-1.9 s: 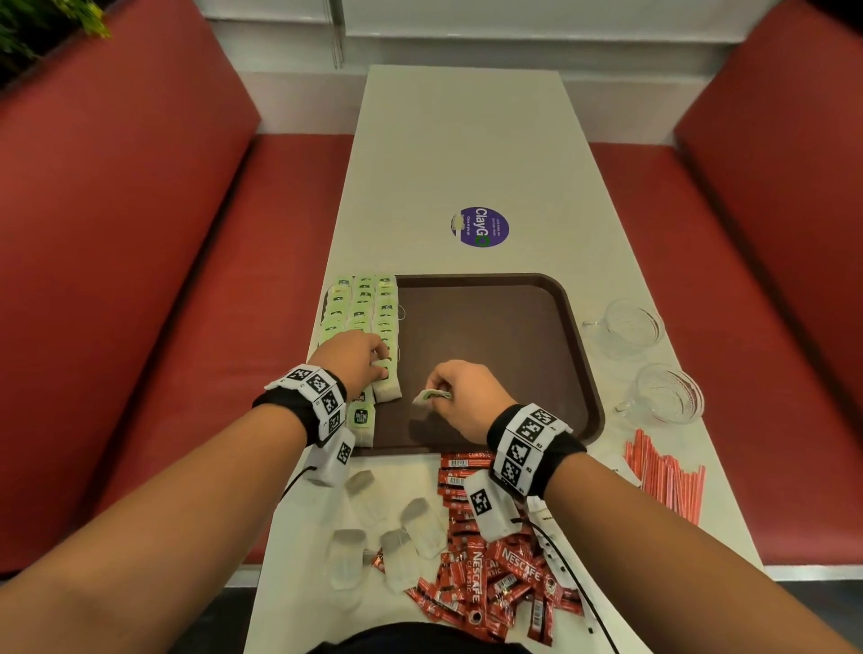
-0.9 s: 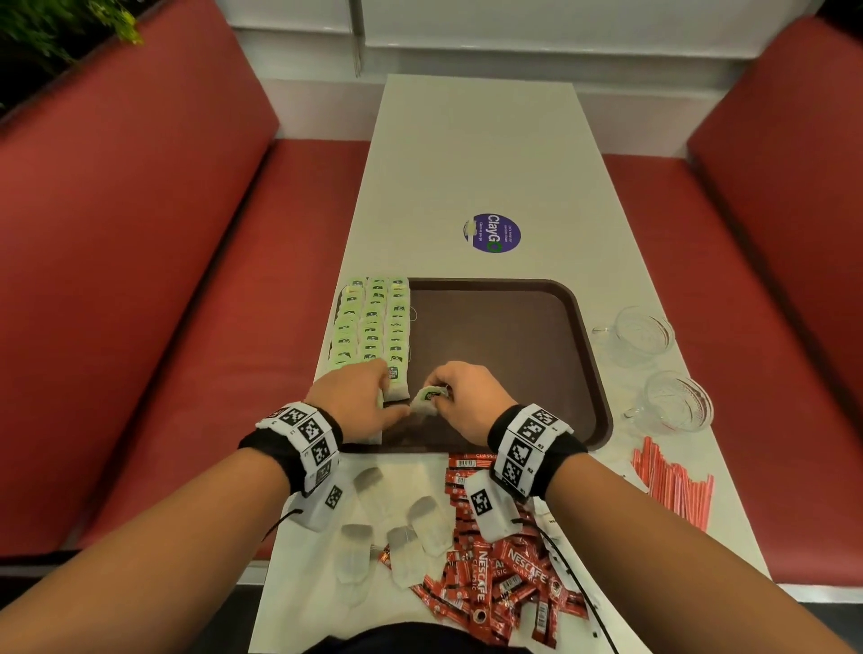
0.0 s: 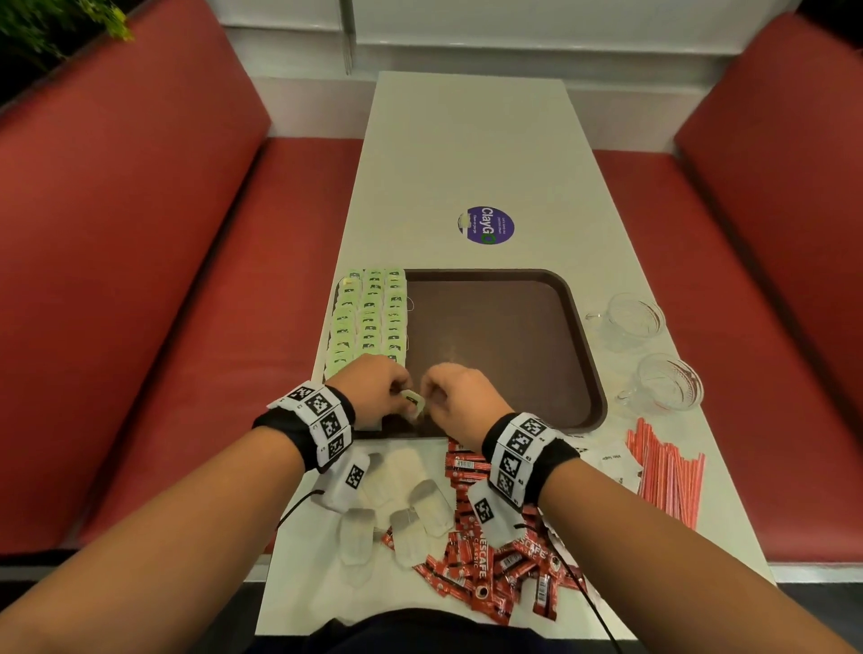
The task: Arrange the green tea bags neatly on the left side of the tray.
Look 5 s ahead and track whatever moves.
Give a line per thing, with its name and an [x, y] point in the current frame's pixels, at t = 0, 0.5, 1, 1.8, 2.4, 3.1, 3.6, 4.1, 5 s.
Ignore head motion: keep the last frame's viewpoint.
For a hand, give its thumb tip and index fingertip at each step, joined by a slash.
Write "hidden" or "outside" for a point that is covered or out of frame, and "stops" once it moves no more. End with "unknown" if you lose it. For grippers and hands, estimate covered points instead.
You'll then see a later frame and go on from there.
green-tagged tea bag: [413, 403] [397, 376] [395, 376] [390, 377] [390, 377] hidden hidden hidden hidden
green-tagged tea bag: [376, 479] [376, 479] [376, 479] [387, 448] [395, 424] [408, 388] [395, 386] [399, 387] hidden
green-tagged tea bag: [431, 507] [431, 507] [429, 500] [432, 436] [424, 408] [439, 387] [453, 381] [441, 392] [396, 406]
left hand: [412, 408]/[401, 403] [394, 367]/[389, 352] [412, 376]/[391, 355] [370, 469]/[387, 461] [397, 418]/[399, 411] [403, 376]/[403, 383] [392, 368]/[390, 368] [409, 382]/[386, 375] [391, 393]/[387, 392]
right hand: [433, 405]/[422, 398] [429, 501]/[424, 475] [431, 482]/[431, 475] [443, 448]/[446, 437] [399, 425]/[401, 403] [408, 398]/[415, 400] [455, 380]/[456, 393] [444, 392]/[439, 384] [413, 468]/[416, 443]

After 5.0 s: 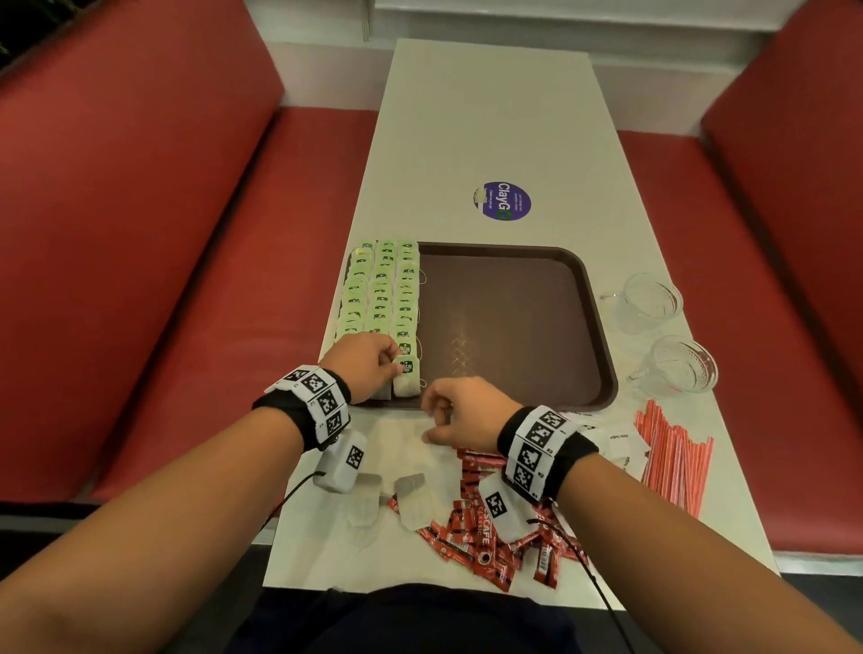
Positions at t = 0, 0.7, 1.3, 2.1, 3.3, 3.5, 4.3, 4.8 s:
green-tagged tea bag: [414, 500] [414, 500] [416, 463] hidden hidden [459, 385] [453, 382] [438, 369]
green-tagged tea bag: [363, 499] [363, 499] [363, 493] [378, 478] [419, 379] [406, 377] [409, 376] [405, 362]
left hand: [401, 363]/[397, 362] [425, 370]/[402, 354] [361, 502]/[375, 464] [374, 483]/[388, 465] [414, 376]/[408, 376] [400, 373]/[396, 370] [412, 380]/[414, 368] [436, 362]/[432, 360]
right hand: [422, 437]/[424, 413] [412, 484]/[412, 473] [420, 441]/[404, 441] [417, 479]/[415, 424] [430, 386]/[434, 388] [445, 395]/[449, 371] [441, 394]/[445, 390] [433, 373]/[438, 387]

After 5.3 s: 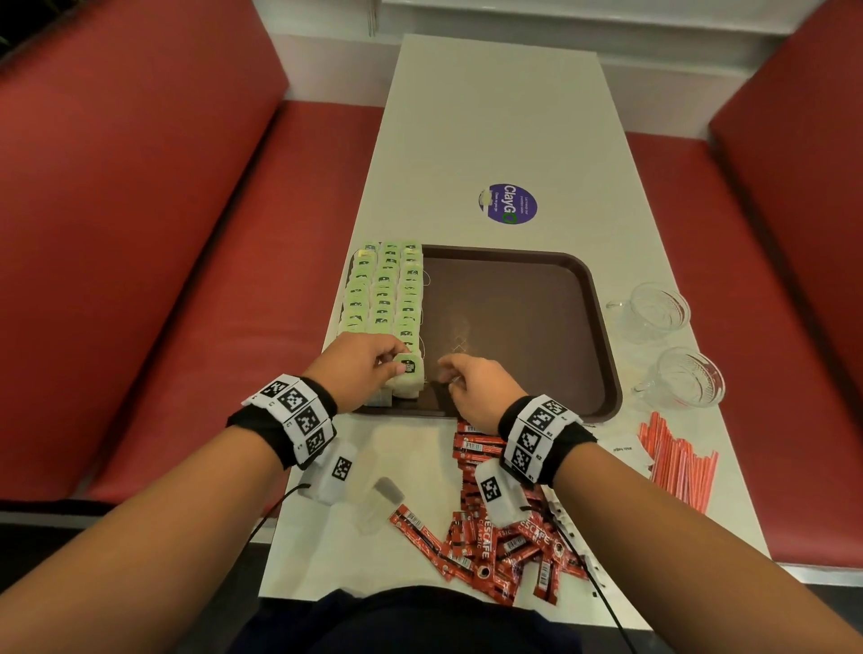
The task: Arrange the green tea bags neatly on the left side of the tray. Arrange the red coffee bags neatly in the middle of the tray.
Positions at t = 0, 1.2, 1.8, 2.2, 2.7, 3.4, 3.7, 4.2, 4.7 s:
green-tagged tea bag: [379, 502] [379, 502] [383, 440] [377, 372] [379, 385] stops
red Nescafe sachet: hidden hidden hidden hidden hidden hidden [495, 422] [492, 427] [522, 404]
left hand: [403, 364]/[406, 357] [362, 484]/[351, 464] [378, 456]/[383, 438] [376, 362]/[381, 356] [392, 382]/[367, 359] [426, 383]/[402, 374] [483, 433]/[478, 418] [480, 444]/[473, 442] [486, 438]/[488, 425]
right hand: [454, 383]/[438, 364] [380, 492]/[379, 469] [386, 427]/[382, 436] [455, 411]/[457, 395] [459, 412]/[453, 407] [482, 400]/[469, 402] [516, 438]/[509, 432] [497, 454]/[495, 437] [535, 414]/[535, 409]

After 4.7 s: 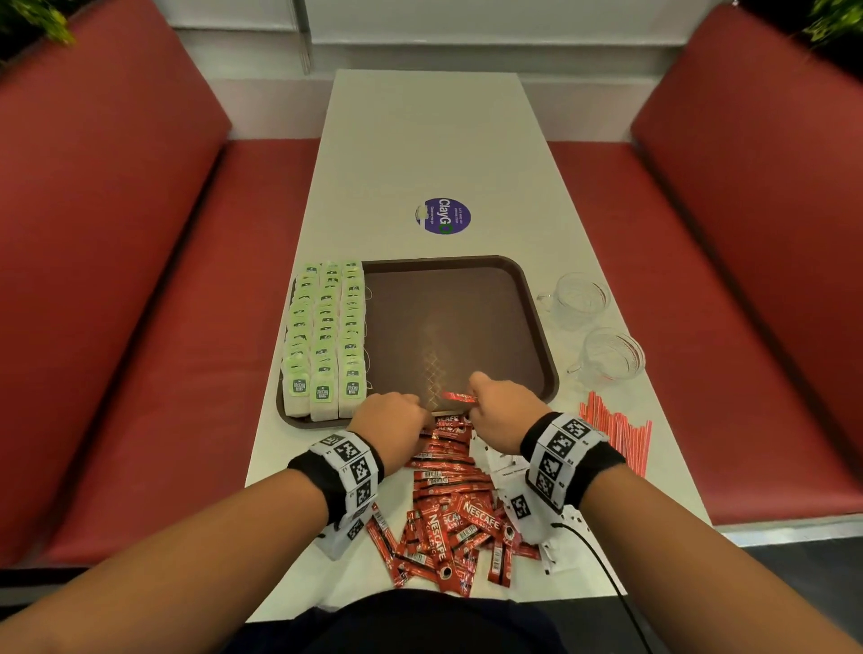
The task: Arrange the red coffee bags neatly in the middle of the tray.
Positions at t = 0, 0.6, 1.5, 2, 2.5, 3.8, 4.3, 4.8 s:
red Nescafe sachet: hidden [426, 408] [397, 275] [403, 276] hidden [396, 269] stops
red Nescafe sachet: [460, 398] [450, 390] [444, 302] [438, 304] [436, 306] [405, 281] [397, 279] [397, 279]
left hand: [433, 435]/[435, 424] [426, 403]/[421, 404] [379, 273]/[380, 272] [392, 277]/[391, 277] [436, 279]/[428, 286] [397, 285]/[395, 281] [437, 367]/[434, 369] [424, 434]/[439, 407]
right hand: [475, 406]/[474, 401] [440, 403]/[455, 406] [457, 300]/[455, 320] [451, 302]/[449, 312] [443, 309]/[438, 307] [449, 415]/[448, 408] [449, 418]/[450, 412] [461, 439]/[456, 429]

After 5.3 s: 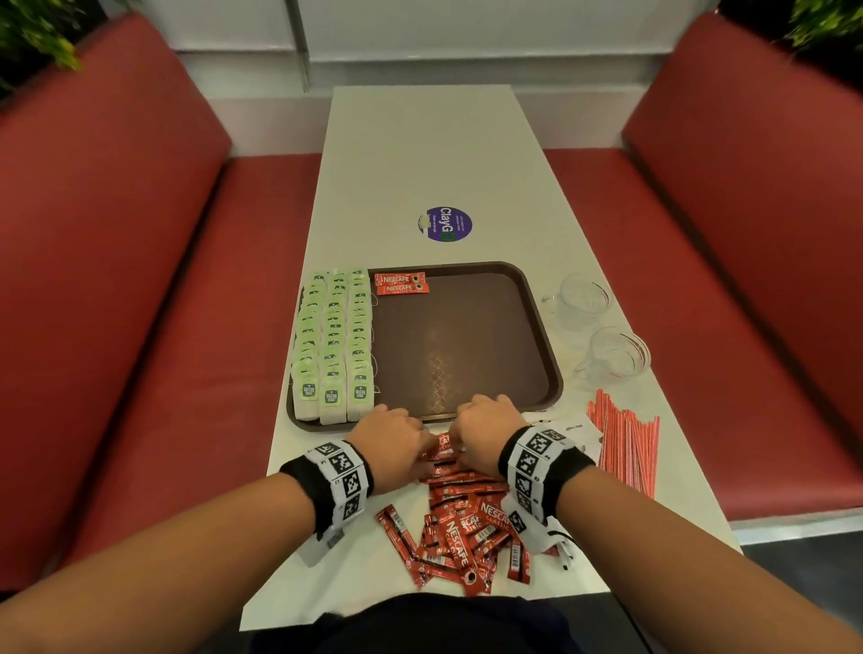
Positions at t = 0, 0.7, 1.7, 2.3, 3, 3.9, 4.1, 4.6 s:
red Nescafe sachet: hidden [432, 427] [409, 308] [414, 296] hidden [407, 289] stops
red Nescafe sachet: [444, 442] [459, 406] [447, 334] [456, 326] [451, 314] [414, 308] [412, 300] [408, 300]
left hand: [439, 463]/[425, 444] [426, 443]/[412, 440] [397, 310]/[399, 309] [399, 290]/[398, 293] [441, 314]/[440, 310] [406, 313]/[403, 308] [403, 306]/[400, 301] [416, 328]/[414, 331]
right hand: [454, 456]/[457, 449] [487, 411]/[471, 405] [454, 331]/[457, 349] [462, 326]/[462, 330] [453, 317]/[447, 316] [440, 455]/[442, 446] [447, 461]/[447, 448] [455, 453]/[460, 452]

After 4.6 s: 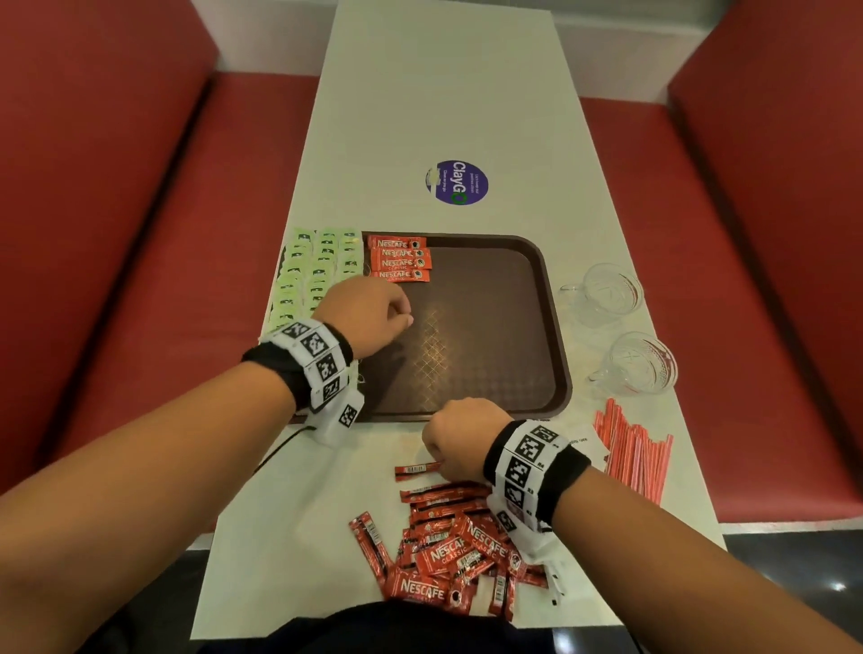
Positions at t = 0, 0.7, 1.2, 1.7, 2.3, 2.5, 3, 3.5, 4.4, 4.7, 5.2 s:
red Nescafe sachet: [421, 469] [467, 428] [460, 412] [458, 362] [463, 344] [462, 339] [444, 322] [409, 292] [402, 284] stops
red Nescafe sachet: [440, 492] [454, 484] [430, 427] [426, 357] [412, 270] [413, 271] [408, 269] stops
pile of red Nescafe sachets: [448, 550] [448, 550] [448, 550] [448, 550] [448, 550] [448, 550] [448, 550] [448, 550] [448, 550] [445, 555] [422, 544]
left hand: [412, 314]/[408, 317] [440, 499]/[435, 484] [425, 425]/[424, 423] [426, 363]/[429, 362] [403, 276]/[402, 274] [405, 269]/[403, 262] [446, 266]/[437, 270] [395, 290]/[392, 289] [446, 391]/[434, 387] [468, 538]/[467, 489] [437, 532]/[444, 489]
right hand: [442, 462]/[448, 461] [479, 439]/[473, 424] [448, 423]/[461, 430] [446, 371]/[449, 377] [474, 347]/[466, 362] [468, 345]/[461, 347] [454, 328]/[452, 328] [450, 360]/[453, 336] [474, 553]/[471, 489] [496, 594]/[495, 538] [469, 575]/[465, 516]

